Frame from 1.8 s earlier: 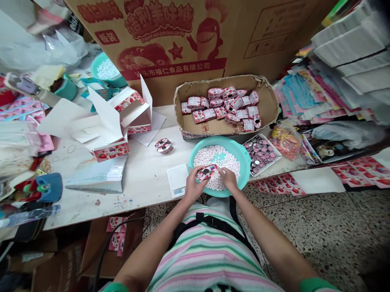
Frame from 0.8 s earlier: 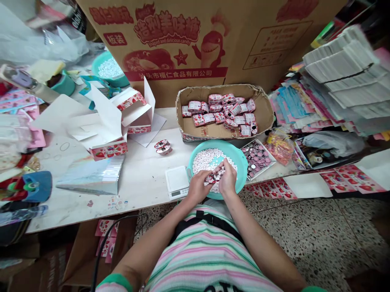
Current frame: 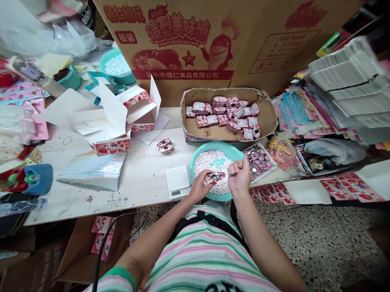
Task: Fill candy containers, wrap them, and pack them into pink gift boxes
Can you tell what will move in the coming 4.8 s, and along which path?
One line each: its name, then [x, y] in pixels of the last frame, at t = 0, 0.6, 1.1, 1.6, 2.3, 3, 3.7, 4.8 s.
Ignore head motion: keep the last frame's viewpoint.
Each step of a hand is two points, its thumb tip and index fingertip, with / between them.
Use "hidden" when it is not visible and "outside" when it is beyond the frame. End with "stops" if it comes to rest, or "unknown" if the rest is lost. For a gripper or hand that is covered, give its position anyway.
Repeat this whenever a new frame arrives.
pink strawberry-print candy container: [214, 177] [211, 172] [210, 170] [175, 176] stops
handful of pale pink candies: hidden hidden hidden [245, 176] [241, 180] [236, 185] [221, 184] hidden
left hand: [216, 183]/[215, 173] [211, 178]/[211, 168] [210, 176]/[210, 166] [178, 180]/[174, 173] [177, 182]/[175, 174] [164, 201]/[157, 190] [165, 202]/[159, 192] [163, 204]/[158, 197]
right hand: [250, 155]/[241, 168] [255, 160]/[250, 171] [254, 162]/[248, 172] [250, 165]/[248, 174] [245, 168]/[244, 177] [240, 175]/[239, 183] [224, 177]/[222, 178] [205, 176]/[208, 173]

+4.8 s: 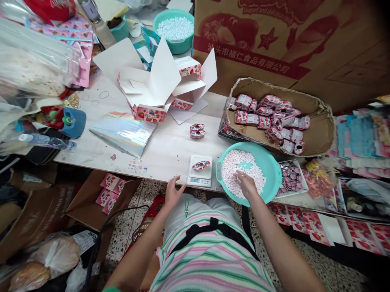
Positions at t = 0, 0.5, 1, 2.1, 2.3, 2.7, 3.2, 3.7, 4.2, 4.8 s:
handful of pale pink candies: hidden [220, 162] [206, 162] [208, 161] hidden hidden hidden hidden hidden hidden
left hand: [184, 185]/[180, 177] [191, 178]/[187, 169] [179, 187]/[175, 180] [177, 190]/[172, 184] [178, 188]/[173, 182] [185, 180]/[182, 173] [185, 177]/[182, 170] [183, 182]/[180, 175] [185, 180]/[182, 173] [189, 174]/[186, 168]
right hand: [236, 173]/[239, 172] [224, 151]/[221, 158] [212, 153]/[207, 160] [216, 152]/[207, 159] [232, 156]/[222, 161] [255, 172]/[244, 175] [216, 166]/[214, 166] [197, 168]/[195, 168] [199, 167]/[198, 168] [252, 180]/[249, 180]

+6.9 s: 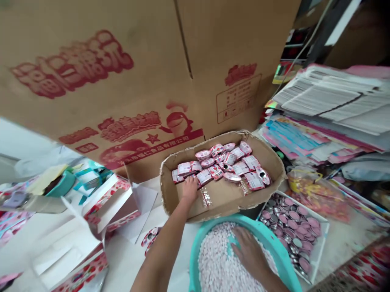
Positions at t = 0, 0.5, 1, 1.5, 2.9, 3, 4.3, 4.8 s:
pink strawberry-print candy container: [193, 181] [195, 200] [199, 244] outside outside outside outside outside
left hand: [197, 191]/[198, 179] [192, 192]/[193, 182] [203, 260]/[199, 238] outside outside outside outside unknown
right hand: [234, 242]/[231, 230] [219, 270]/[218, 254] [232, 275]/[237, 287] [249, 280]/[250, 291] outside outside outside unknown

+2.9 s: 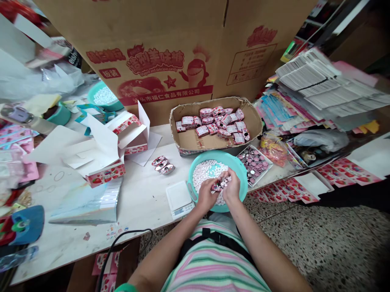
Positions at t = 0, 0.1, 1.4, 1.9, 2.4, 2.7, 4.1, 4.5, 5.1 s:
pink strawberry-print candy container: [218, 186] [217, 184] [220, 181] [203, 184] [186, 186] [172, 197] hidden hidden hidden
right hand: [229, 169]/[227, 177] [229, 169]/[228, 177] [232, 165]/[223, 174] [322, 141]/[314, 132] [234, 184]/[234, 185] [225, 194]/[224, 196] unknown

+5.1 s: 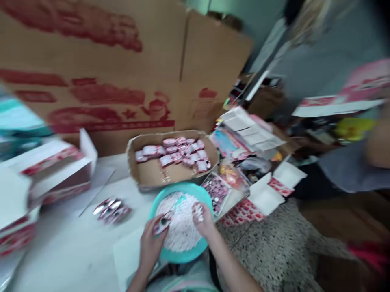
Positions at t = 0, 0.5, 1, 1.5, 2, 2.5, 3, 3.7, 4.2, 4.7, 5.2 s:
pink strawberry-print candy container: hidden [173, 229] [176, 229] [175, 228] [180, 226] [180, 226] [183, 229] [160, 245] [166, 249] [172, 253] [187, 243]
handful of pale pink candies: [199, 213] [185, 216] [180, 222] [180, 218] [186, 217] hidden hidden [207, 225] [207, 224] hidden hidden
right hand: [194, 202]/[189, 206] [188, 203]/[187, 208] [184, 204]/[183, 217] [183, 202]/[184, 217] [189, 201]/[191, 215] [188, 203]/[190, 215] [187, 205]/[191, 217] [206, 208]/[211, 222] [205, 212]/[199, 222] [199, 224]/[200, 231] [189, 247]/[187, 245]

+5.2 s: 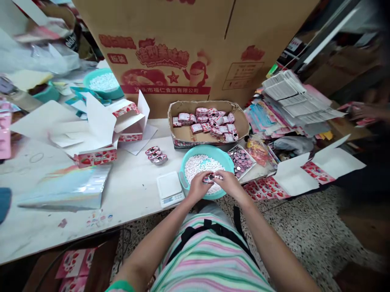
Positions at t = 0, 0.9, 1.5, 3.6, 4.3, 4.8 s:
pink strawberry-print candy container: [211, 178] [181, 176] [167, 182] hidden hidden [164, 182]
left hand: [212, 184]/[213, 174] [185, 180]/[181, 172] [169, 186]/[166, 179] unknown
right hand: [214, 179]/[212, 178] [221, 167]/[220, 169] [220, 175]/[220, 176] unknown

